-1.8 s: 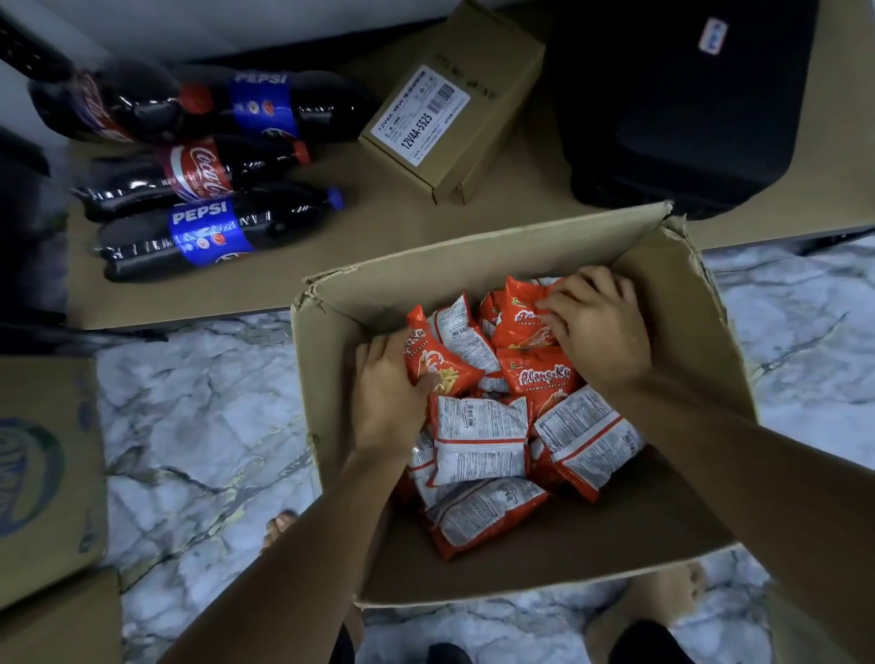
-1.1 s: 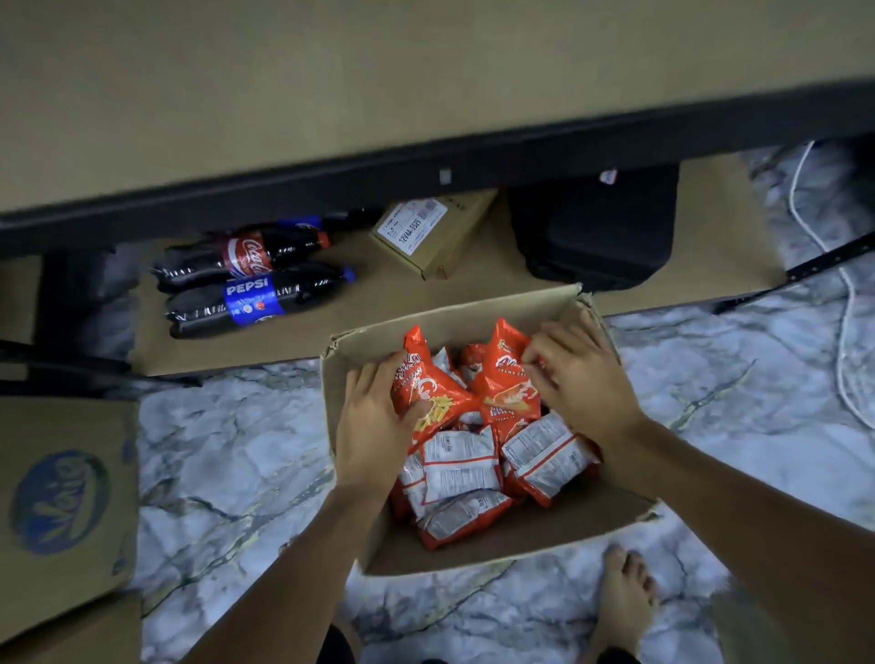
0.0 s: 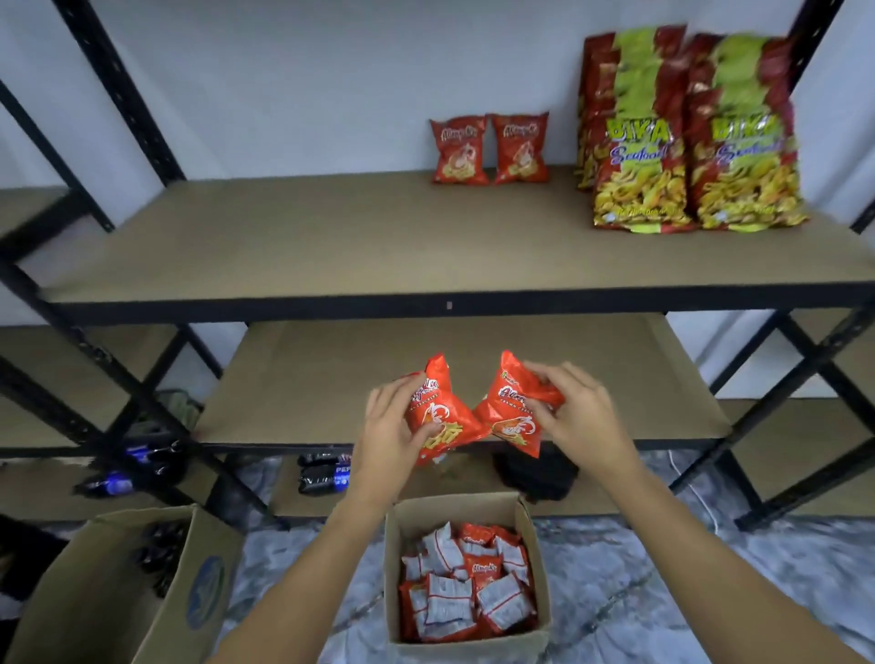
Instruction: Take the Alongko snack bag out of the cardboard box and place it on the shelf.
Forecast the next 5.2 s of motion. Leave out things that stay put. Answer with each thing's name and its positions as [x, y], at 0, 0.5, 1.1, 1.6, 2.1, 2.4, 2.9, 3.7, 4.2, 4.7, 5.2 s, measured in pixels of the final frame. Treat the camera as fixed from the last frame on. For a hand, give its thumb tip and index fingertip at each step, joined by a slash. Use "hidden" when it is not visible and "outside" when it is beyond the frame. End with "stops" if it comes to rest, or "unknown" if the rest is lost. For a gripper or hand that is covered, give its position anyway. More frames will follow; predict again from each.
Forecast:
red Alongko snack bag: [440, 411] [436, 285] [437, 202] [450, 177] [464, 163] [464, 167] [466, 167] [462, 168] [464, 167] [463, 161] [459, 161]
red Alongko snack bag: [517, 405] [530, 274] [532, 195] [531, 181] [527, 160] [524, 163] [518, 171] [519, 168] [519, 167] [518, 161] [522, 160]
left hand: [439, 424]/[422, 376] [435, 297]/[412, 238] [431, 202]/[418, 147] [444, 174]/[443, 123] [464, 158]/[467, 113] [463, 158]/[469, 116] [458, 157]/[467, 116] [457, 176]/[465, 129] [461, 176]/[464, 126] [452, 158]/[450, 131] [432, 194]/[437, 171]
right hand: [527, 405]/[524, 365] [547, 268]/[544, 222] [541, 171]/[537, 128] [536, 155]/[529, 119] [535, 132]/[525, 108] [531, 126]/[522, 106] [527, 141]/[527, 120] [525, 184]/[515, 140] [520, 170]/[512, 128] [514, 166]/[512, 131] [511, 193]/[509, 172]

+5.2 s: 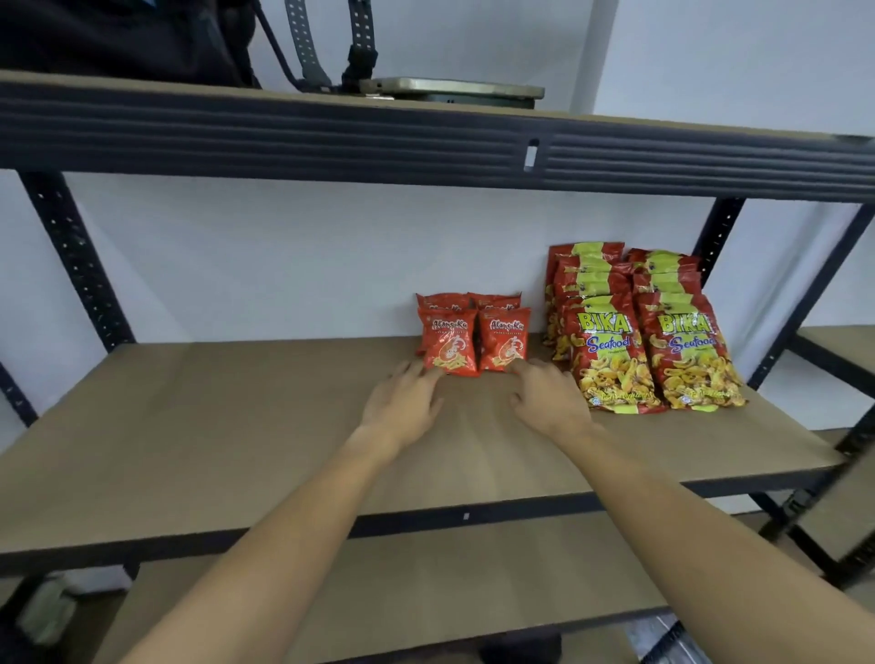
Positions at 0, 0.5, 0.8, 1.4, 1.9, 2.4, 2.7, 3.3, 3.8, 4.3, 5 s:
red Alongko snack bag: hidden hidden outside outside outside outside outside outside outside outside [539, 571]
red Alongko snack bag: hidden hidden outside outside outside outside outside outside outside outside [649, 565]
left hand: [440, 394]/[441, 367] [506, 495]/[501, 467] [553, 589]/[540, 549] outside outside outside outside outside outside outside [516, 585]/[517, 530]
right hand: [517, 393]/[510, 368] [582, 484]/[563, 454] [622, 571]/[601, 533] outside outside outside outside outside outside outside [663, 543]/[647, 502]

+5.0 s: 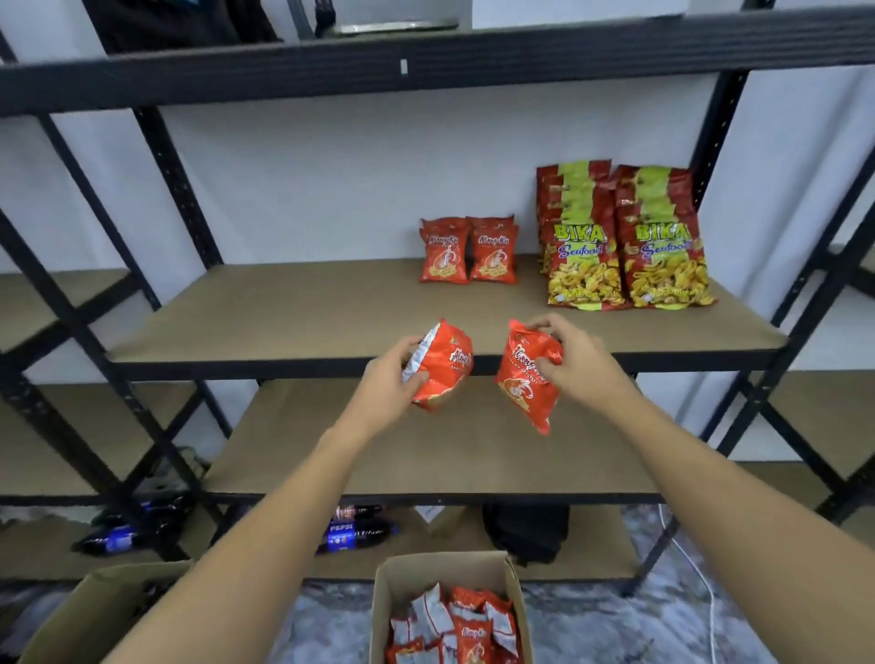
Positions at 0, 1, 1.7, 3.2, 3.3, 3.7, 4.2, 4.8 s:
red Alongko snack bag: [439, 363] [440, 315] [445, 320] [448, 256] [449, 258] stops
red Alongko snack bag: [529, 374] [505, 327] [501, 323] [497, 259] [498, 257] [497, 258] stops
left hand: [425, 372]/[430, 340] [438, 280]/[436, 265] [448, 304]/[446, 281] [457, 261]/[447, 237] [457, 265]/[448, 240] [461, 270]/[446, 240] [460, 279]/[445, 245] [456, 273]/[441, 238]
right hand: [539, 357]/[529, 328] [488, 290]/[502, 279] [474, 307]/[489, 291] [492, 261]/[497, 239] [493, 260]/[500, 236] [491, 262]/[498, 237] [484, 274]/[497, 245] [483, 282]/[495, 244]

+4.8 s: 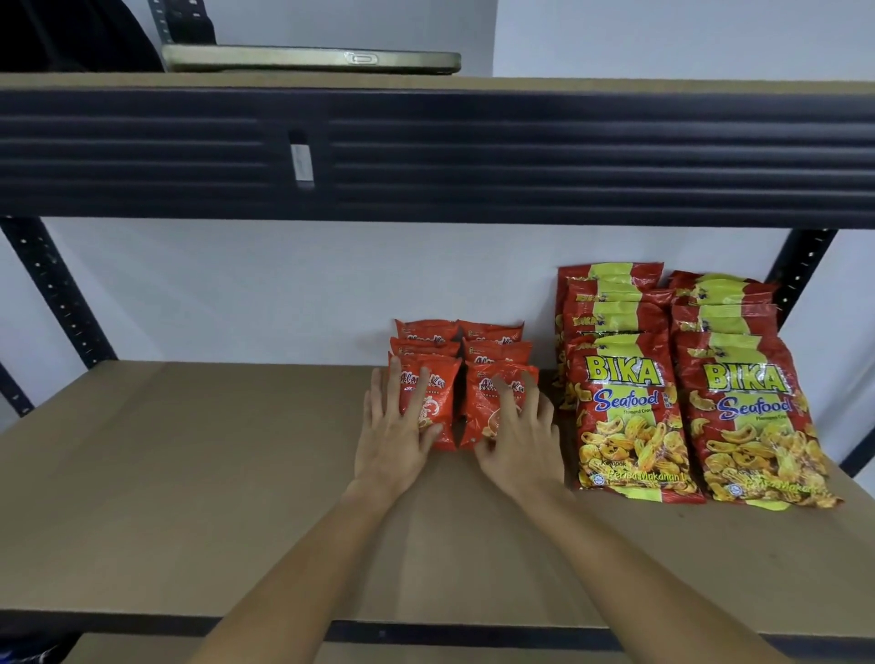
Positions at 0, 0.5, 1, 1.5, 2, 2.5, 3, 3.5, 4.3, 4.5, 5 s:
left hand: [438, 420]/[419, 367] [428, 422]/[414, 369] [425, 415]/[417, 367] [413, 472]/[412, 442] [420, 610]/[420, 559] outside outside outside outside outside outside
right hand: [480, 439]/[499, 381] [483, 434]/[488, 380] [485, 432]/[494, 380] [495, 492]/[490, 453] [518, 621]/[500, 574] outside outside outside outside outside outside

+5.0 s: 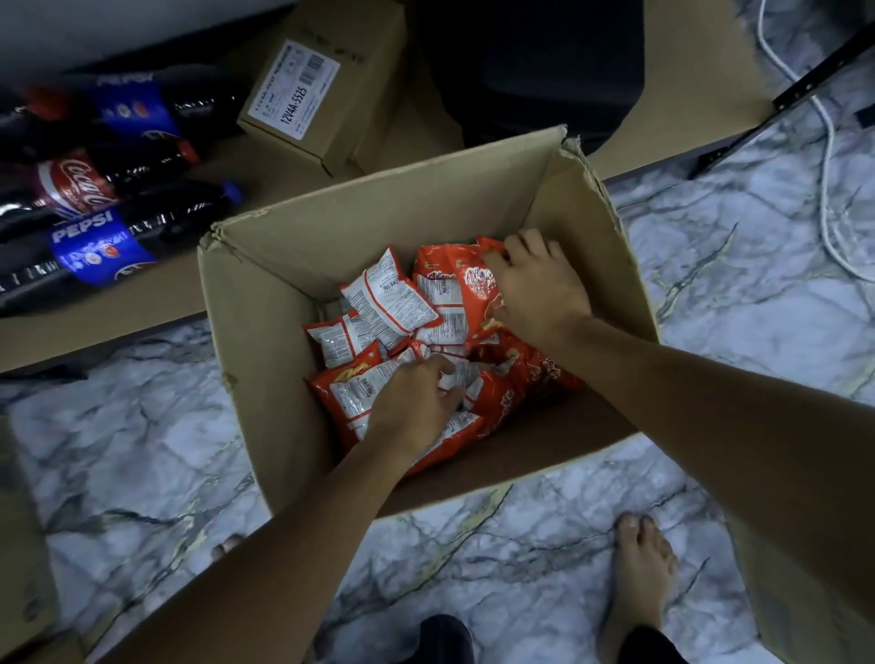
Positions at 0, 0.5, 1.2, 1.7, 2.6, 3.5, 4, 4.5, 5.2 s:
red Alongko snack bag: [473, 389] [492, 391] [483, 327] hidden hidden hidden hidden hidden hidden
red Alongko snack bag: [483, 290] [504, 291] [697, 82] hidden hidden hidden hidden hidden hidden
left hand: [465, 384]/[454, 363] [492, 377]/[489, 359] [414, 317]/[403, 212] unknown
right hand: [498, 302]/[489, 245] [520, 306]/[507, 245] [732, 135]/outside unknown

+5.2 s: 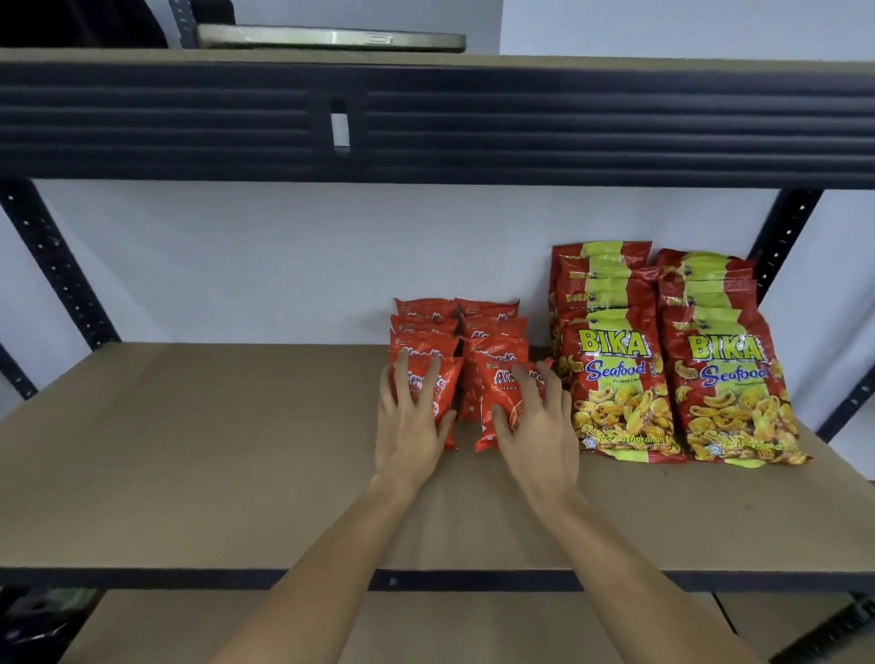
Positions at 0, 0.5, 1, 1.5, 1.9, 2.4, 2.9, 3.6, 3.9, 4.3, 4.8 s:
left hand: [450, 413]/[431, 364] [446, 401]/[426, 353] [429, 429]/[419, 371] [438, 425]/[425, 367] [439, 428]/[426, 366] [426, 422]/[423, 378] [411, 487]/[418, 467] outside outside outside outside
right hand: [496, 409]/[517, 371] [480, 405]/[504, 367] [488, 440]/[504, 373] [486, 430]/[498, 365] [486, 435]/[501, 368] [505, 418]/[518, 369] [488, 487]/[489, 455] outside outside outside outside

